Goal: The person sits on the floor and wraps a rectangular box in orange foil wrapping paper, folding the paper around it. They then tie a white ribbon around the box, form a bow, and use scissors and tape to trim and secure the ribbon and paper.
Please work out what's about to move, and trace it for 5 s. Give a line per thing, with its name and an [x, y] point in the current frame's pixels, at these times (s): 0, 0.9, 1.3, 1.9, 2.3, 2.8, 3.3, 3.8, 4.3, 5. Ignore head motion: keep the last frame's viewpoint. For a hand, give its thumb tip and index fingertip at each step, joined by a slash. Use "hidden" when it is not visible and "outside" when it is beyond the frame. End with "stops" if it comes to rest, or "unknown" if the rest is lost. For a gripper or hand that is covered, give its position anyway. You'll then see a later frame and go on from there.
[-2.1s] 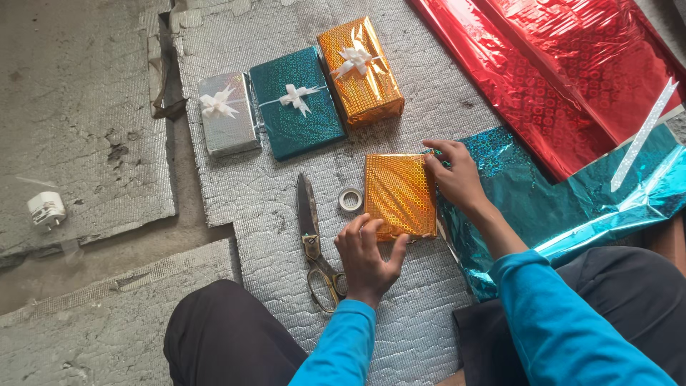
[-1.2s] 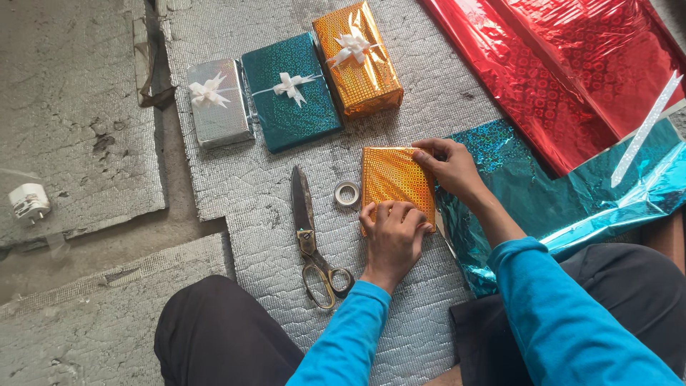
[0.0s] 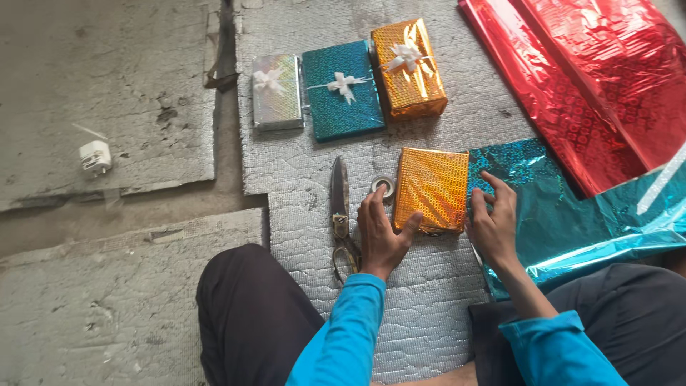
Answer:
orange foil-wrapped box without a bow: [431, 190] [430, 187] [434, 194] [410, 192] [413, 192] [414, 190] [414, 188] [407, 189] stops
white pull-bow ribbon: [662, 179] [662, 179] [662, 179] [662, 179] [662, 179] [662, 179] [662, 179] [662, 179] [677, 145] [675, 146]
left hand: [422, 215]/[384, 187] [410, 207]/[391, 194] [401, 198]/[388, 177] [377, 186]/[354, 167] [358, 210]/[354, 197] [355, 211]/[354, 200] [384, 206]/[368, 200] [381, 215]/[355, 205] [383, 215]/[361, 203] [376, 215]/[354, 206]
right hand: [476, 191]/[485, 173] [460, 202]/[463, 188] [445, 232]/[460, 229] [442, 213]/[455, 202] [445, 210]/[462, 192] [444, 209]/[459, 190] [443, 210]/[454, 191] [524, 176]/[535, 167] [640, 177]/[654, 179] [637, 179]/[651, 183]

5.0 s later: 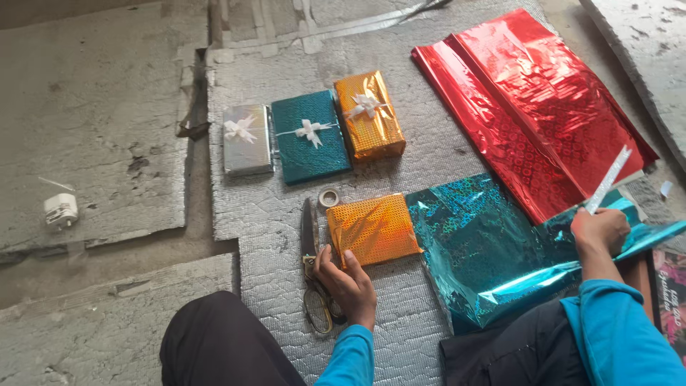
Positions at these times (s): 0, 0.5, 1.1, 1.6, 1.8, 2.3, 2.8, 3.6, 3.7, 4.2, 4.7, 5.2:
white pull-bow ribbon: [608, 180] [610, 180] [613, 150] [351, 235] [353, 240] [362, 241] [369, 240] [401, 226] [400, 218] [399, 211] [418, 228] [409, 219]
left hand: [348, 253]/[327, 245] [350, 252]/[328, 245] [342, 247]/[319, 243] [398, 255]/[400, 251] [378, 243]/[381, 247] [339, 224]/[344, 227] [346, 229]/[345, 230] [360, 233]/[352, 236] [364, 235]/[355, 237] [414, 270]/[405, 267] [400, 249]/[402, 251] [399, 250]/[399, 248]
right hand: [582, 210]/[594, 213] [579, 209]/[595, 214] [588, 191]/[588, 197] [406, 264]/[404, 262] [406, 267]/[403, 264] [422, 259]/[420, 256] [441, 238]/[435, 233] [466, 222]/[458, 221] [470, 221]/[462, 218] [422, 255]/[409, 253] [417, 259]/[406, 251] [415, 260]/[406, 254]

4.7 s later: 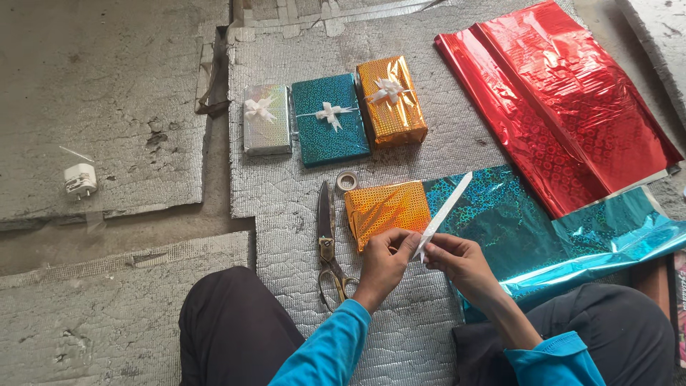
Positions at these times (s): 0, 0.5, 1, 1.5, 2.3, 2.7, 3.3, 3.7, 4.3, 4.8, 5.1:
white pull-bow ribbon: [443, 213] [432, 205] [448, 204] [452, 195] [471, 194] [495, 206] [493, 210] [447, 221] [447, 224] [405, 220] [397, 217]
left hand: [417, 236]/[418, 238] [416, 237]/[415, 235] [419, 246]/[417, 238] [420, 245]/[419, 242] [420, 246]/[421, 241] [416, 243]/[415, 240] [420, 238]/[418, 231] [410, 232]/[414, 227] [399, 225]/[401, 225] [376, 211]/[376, 215] [352, 204]/[354, 206]
right hand: [433, 247]/[421, 239] [430, 248]/[421, 242] [433, 247]/[430, 243] [433, 244]/[426, 238] [434, 246]/[425, 242] [428, 248]/[427, 237] [435, 238]/[438, 228] [434, 239]/[428, 232] [426, 241]/[423, 242] [434, 237]/[430, 233] [441, 232]/[439, 228]

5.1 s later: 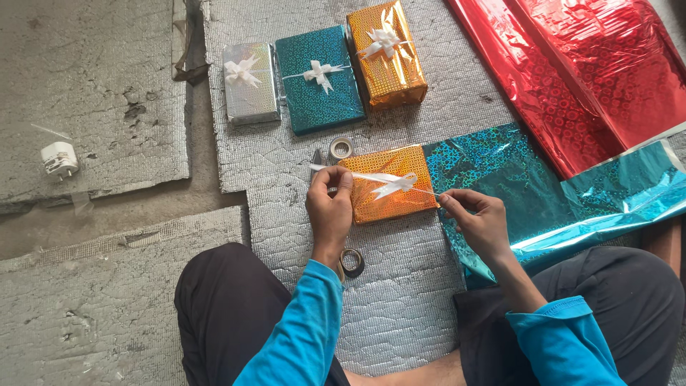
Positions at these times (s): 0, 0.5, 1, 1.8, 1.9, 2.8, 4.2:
white pull-bow ribbon: [397, 184] [397, 186] [427, 217] [432, 230] [431, 233] [444, 207] [449, 282]
left hand: [347, 173]/[350, 175] [361, 179]/[362, 179] [398, 200]/[401, 202] [409, 216]/[415, 215] [409, 211]/[415, 209] [419, 225]/[419, 182] [405, 218]/[409, 214]
right hand: [444, 199]/[442, 195] [444, 201]/[444, 198] [450, 193]/[429, 207] [438, 209]/[415, 204] [437, 209]/[419, 197] [466, 191]/[461, 182] [432, 211]/[418, 195]

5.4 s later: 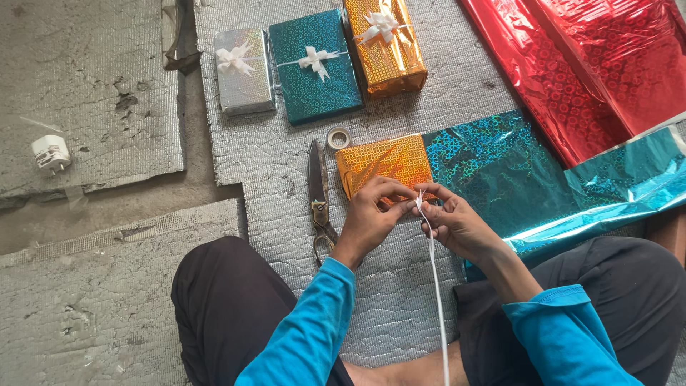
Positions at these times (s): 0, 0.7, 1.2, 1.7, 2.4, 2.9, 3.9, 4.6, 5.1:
white pull-bow ribbon: [434, 263] [498, 233] [492, 236] [454, 246] [420, 232] [405, 185] [404, 174] [399, 171] [406, 184]
left hand: [413, 203]/[415, 196] [407, 196]/[412, 203] [421, 207]/[421, 189] [412, 208]/[406, 206] [397, 210]/[387, 201] [368, 197]/[367, 194] [306, 178]/[306, 180] [275, 178]/[274, 183] [275, 204]/[281, 200]
right hand: [428, 205]/[418, 189] [435, 194]/[429, 196] [435, 192]/[418, 186] [431, 200]/[424, 198] [446, 189]/[440, 190] [462, 178]/[456, 180] [501, 161]/[500, 165] [526, 156]/[529, 163] [524, 166]/[529, 177]

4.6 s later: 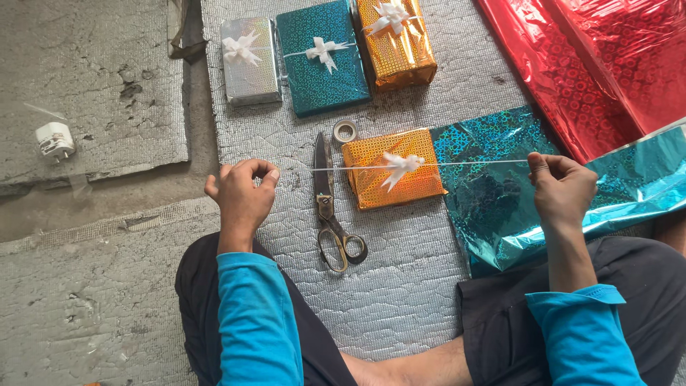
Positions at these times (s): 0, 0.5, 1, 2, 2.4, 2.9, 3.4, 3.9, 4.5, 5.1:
white pull-bow ribbon: [402, 166] [408, 180] [429, 183] [420, 177] [433, 185] [426, 189] [425, 185] [423, 191] [431, 200] [422, 227]
left hand: [278, 172]/[276, 177] [277, 198]/[284, 194] [407, 191]/[396, 181] [412, 187]/[413, 181] [416, 192]/[419, 192] [413, 192]/[414, 189] [412, 187]/[411, 182] [409, 193]/[410, 184] [399, 191]/[409, 188] [408, 216]/[413, 217]
right hand: [531, 153]/[534, 160] [529, 164]/[534, 174] [525, 165]/[530, 173] [434, 186]/[436, 168] [450, 182]/[438, 179] [442, 189]/[450, 193] [441, 192]/[442, 186] [446, 187]/[432, 187] [440, 195]/[438, 205] [431, 222]/[432, 226]

